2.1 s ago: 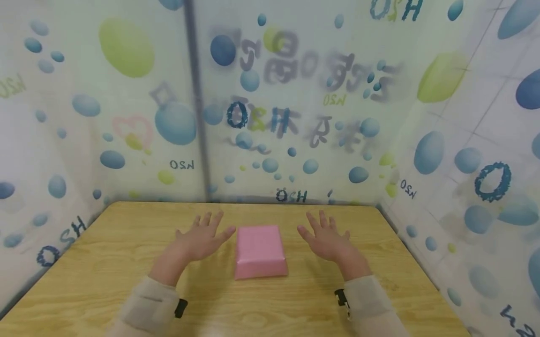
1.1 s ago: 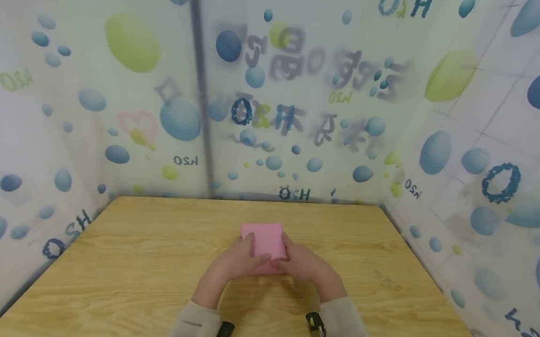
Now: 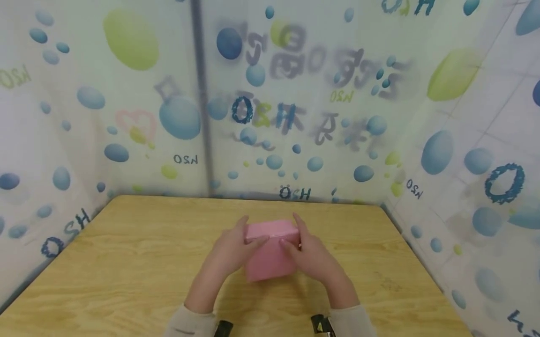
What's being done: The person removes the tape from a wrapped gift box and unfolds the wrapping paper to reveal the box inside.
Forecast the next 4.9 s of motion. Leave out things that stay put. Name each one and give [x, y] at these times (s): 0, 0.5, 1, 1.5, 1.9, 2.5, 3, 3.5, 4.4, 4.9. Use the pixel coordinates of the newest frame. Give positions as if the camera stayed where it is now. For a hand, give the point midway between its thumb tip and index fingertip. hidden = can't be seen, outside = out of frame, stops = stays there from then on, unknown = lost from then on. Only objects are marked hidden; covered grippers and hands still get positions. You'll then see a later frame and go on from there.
left hand: [250, 226] [254, 237] [254, 243] [256, 243] [253, 244] [246, 246] [219, 251] [209, 249] [250, 242] [256, 242]
right hand: [282, 228] [286, 228] [282, 236] [264, 244] stops

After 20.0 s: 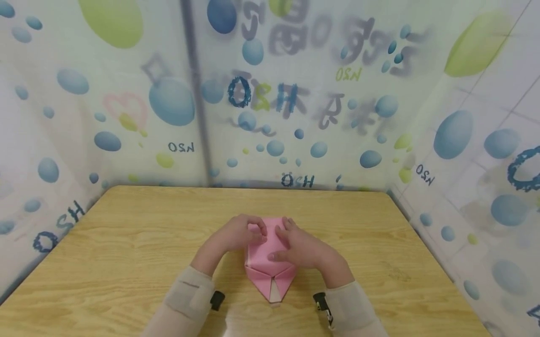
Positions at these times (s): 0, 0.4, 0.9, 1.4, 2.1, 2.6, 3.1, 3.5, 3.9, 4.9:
left hand: [261, 238] [259, 236] [263, 232] [259, 233] [258, 234] [260, 235] [261, 234] [260, 235] [258, 232] [231, 232]

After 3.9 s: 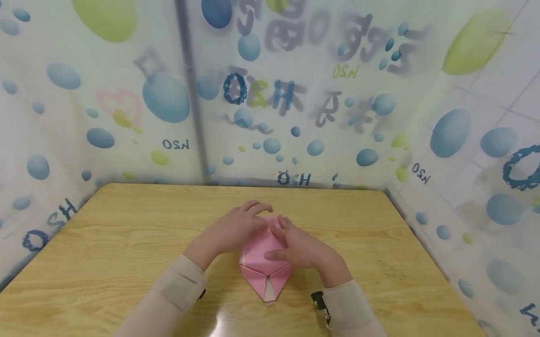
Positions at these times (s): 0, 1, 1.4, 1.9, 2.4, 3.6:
left hand: [254, 230] [226, 231] [232, 231] [228, 230] [237, 228] [240, 227]

